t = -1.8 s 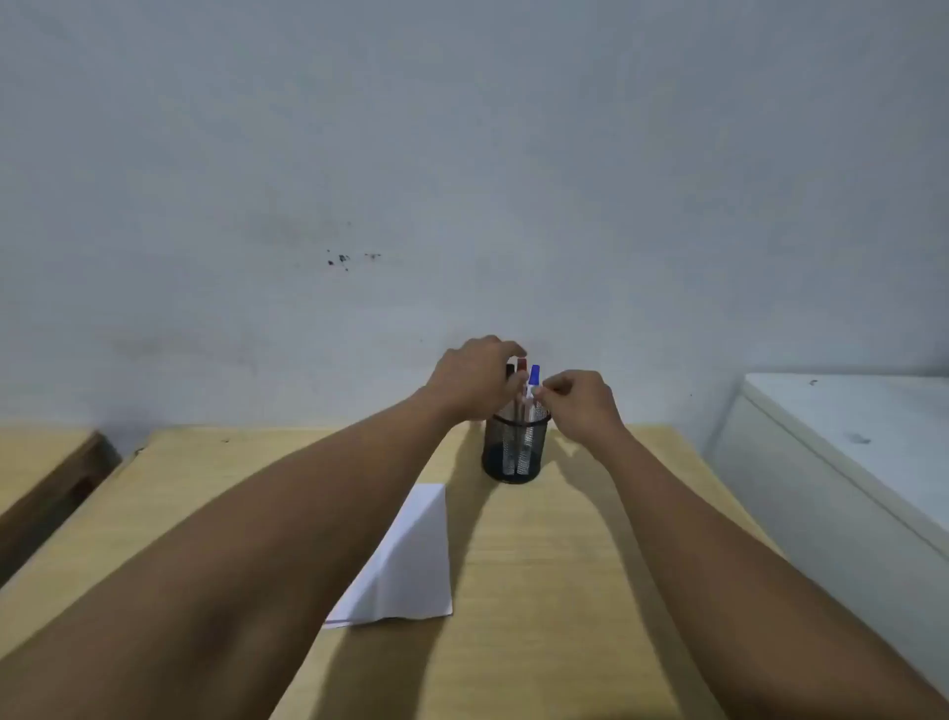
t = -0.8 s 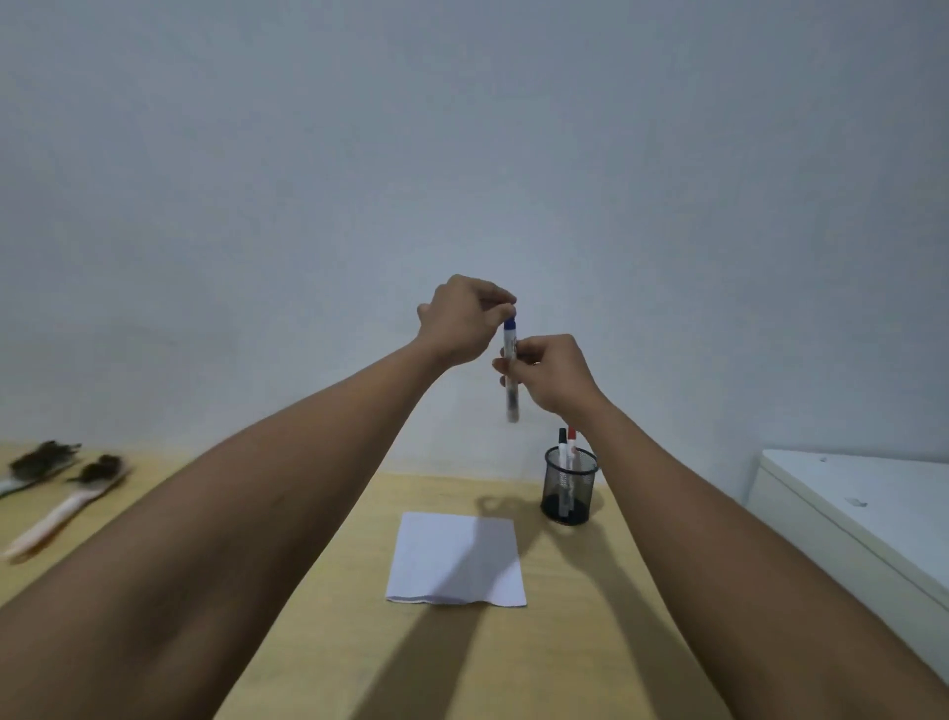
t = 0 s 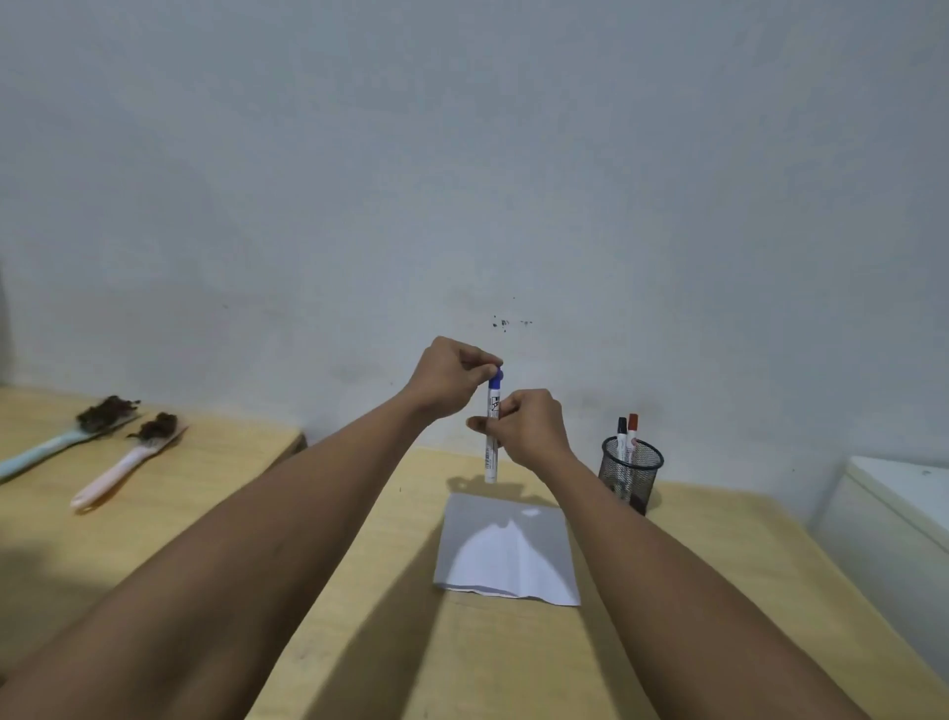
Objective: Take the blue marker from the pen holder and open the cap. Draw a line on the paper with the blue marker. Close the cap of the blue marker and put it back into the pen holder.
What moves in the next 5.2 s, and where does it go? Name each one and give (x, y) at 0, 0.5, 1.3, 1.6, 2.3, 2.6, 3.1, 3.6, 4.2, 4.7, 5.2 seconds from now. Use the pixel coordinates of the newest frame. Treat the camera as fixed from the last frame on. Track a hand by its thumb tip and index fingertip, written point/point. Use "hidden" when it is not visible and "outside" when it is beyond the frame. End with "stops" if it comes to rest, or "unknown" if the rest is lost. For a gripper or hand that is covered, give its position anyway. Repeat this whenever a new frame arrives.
blue marker: (492, 428) (488, 437) (500, 444) (502, 446) (490, 464) (490, 463) (489, 467) (521, 433) (582, 388) (683, 330) (685, 374)
blue marker cap: (495, 379) (469, 365) (421, 481) (420, 485) (420, 485) (420, 485) (420, 485) (420, 485) (483, 404) (596, 347) (671, 356)
left hand: (493, 369)/(498, 366) (471, 352)/(475, 361) (424, 474)/(422, 466) (444, 498)/(433, 471) (468, 559)/(459, 506) (463, 571)/(460, 511) (463, 571)/(460, 512) (452, 500)/(432, 480) (489, 413)/(485, 403) (606, 359)/(602, 350) (690, 368)/(672, 342)
right hand: (467, 423)/(498, 427) (463, 429)/(492, 434) (488, 452)/(490, 437) (477, 450)/(478, 464) (464, 469)/(463, 481) (462, 470)/(463, 478) (462, 475)/(463, 483) (495, 432)/(489, 444) (548, 384)/(536, 397) (631, 317)/(613, 347) (669, 373)/(672, 368)

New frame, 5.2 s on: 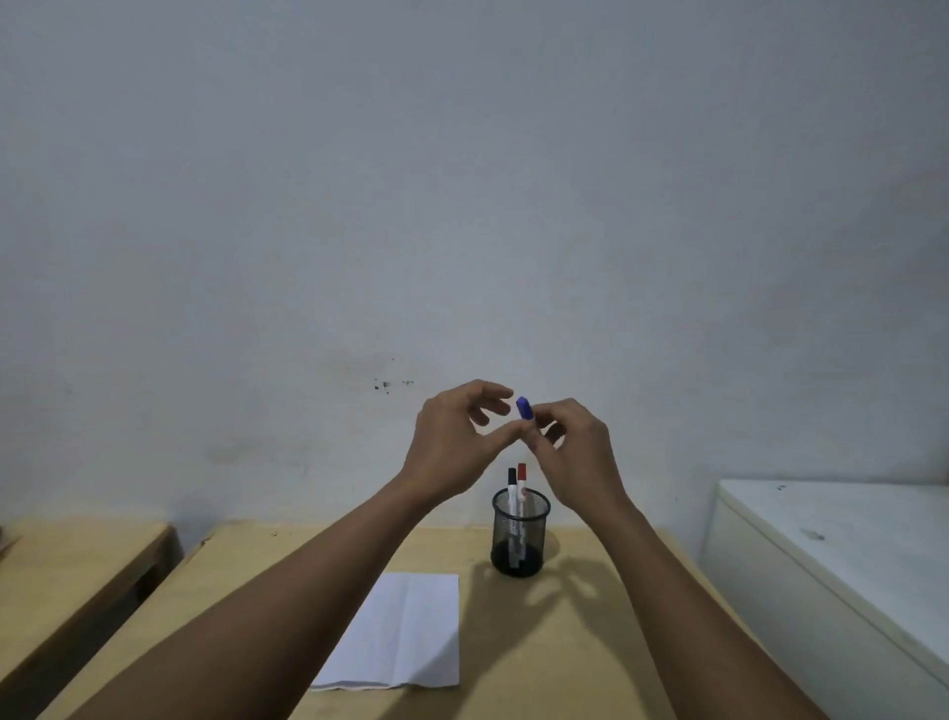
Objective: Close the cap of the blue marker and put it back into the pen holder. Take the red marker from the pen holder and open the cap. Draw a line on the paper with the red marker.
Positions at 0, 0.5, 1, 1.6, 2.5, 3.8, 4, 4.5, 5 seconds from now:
blue marker: (532, 425) (536, 490) (522, 518) stops
blue marker cap: (523, 407) (541, 454) (524, 476) stops
red marker: (522, 512) (522, 512) (522, 512) (463, 389) (395, 448) (378, 536) (385, 549) stops
red marker cap: (522, 471) (522, 471) (522, 468) (425, 379) (329, 433) (300, 571) stops
left hand: (527, 420)/(513, 396) (522, 448)/(506, 439) (528, 452)/(528, 462) (426, 368)/(433, 382) (327, 417)/(333, 435) (336, 623)/(338, 596) (334, 626)/(339, 593) (334, 645)/(336, 595) (332, 646)/(337, 595)
right hand: (520, 425)/(523, 419) (533, 466)/(536, 442) (547, 464)/(537, 448) (497, 397)/(496, 396) (377, 461)/(367, 444) (344, 539)/(343, 541) (343, 561)/(346, 559) (345, 553)/(348, 569) (341, 555)/(347, 575)

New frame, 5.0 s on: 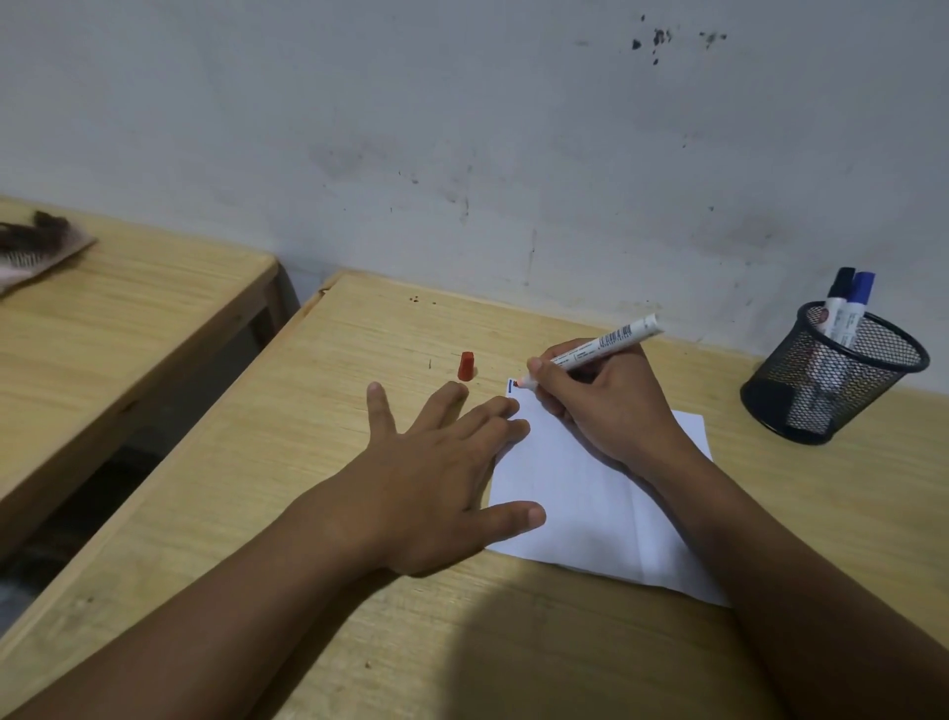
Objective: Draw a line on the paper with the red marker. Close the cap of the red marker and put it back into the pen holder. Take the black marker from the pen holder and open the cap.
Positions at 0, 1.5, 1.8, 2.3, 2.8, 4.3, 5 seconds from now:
red marker: (590, 350) outside hidden hidden outside (844, 353) (844, 353)
red marker cap: (466, 365) (839, 54) hidden outside outside hidden hidden
black marker: (819, 347) (819, 347) (819, 347) (819, 347) (819, 347) outside hidden
black marker cap: (842, 282) (842, 282) (842, 282) (842, 282) (842, 282) outside outside
left hand: (540, 499)/(526, 413) (899, 62)/(902, 19) unknown
right hand: (532, 356)/(539, 386) outside unknown

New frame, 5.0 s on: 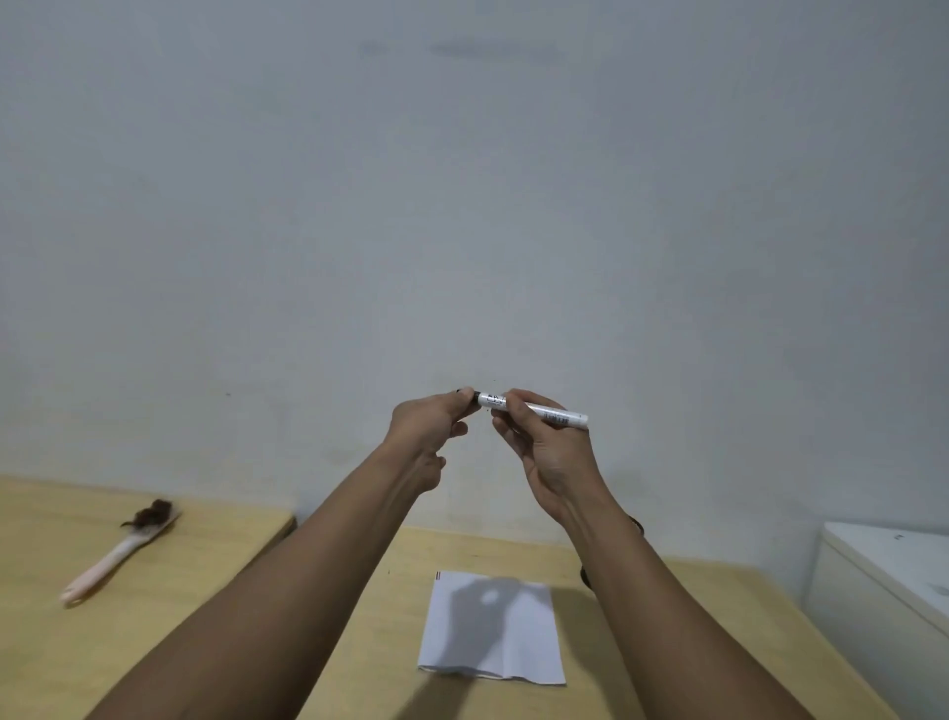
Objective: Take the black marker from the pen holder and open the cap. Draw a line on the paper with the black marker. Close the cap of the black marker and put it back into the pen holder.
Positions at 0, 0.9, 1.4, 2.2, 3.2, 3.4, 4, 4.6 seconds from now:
black marker: (531, 411) (510, 484) (482, 539) (488, 546) (487, 549) (487, 549) (524, 511) (601, 409)
black marker cap: (472, 398) (416, 505) (417, 564) (418, 570) (418, 570) (418, 570) (408, 568) (504, 421)
left hand: (474, 392)/(479, 402) (424, 506)/(419, 508) (420, 561)/(419, 534) (438, 587)/(404, 541) (438, 587)/(402, 543) (439, 587)/(403, 543) (419, 565)/(420, 568) (490, 419)/(509, 427)
right hand: (507, 404)/(506, 397) (485, 498)/(494, 492) (454, 545)/(455, 547) (455, 552)/(457, 564) (452, 556)/(457, 569) (453, 557)/(457, 569) (489, 510)/(488, 515) (559, 399)/(543, 415)

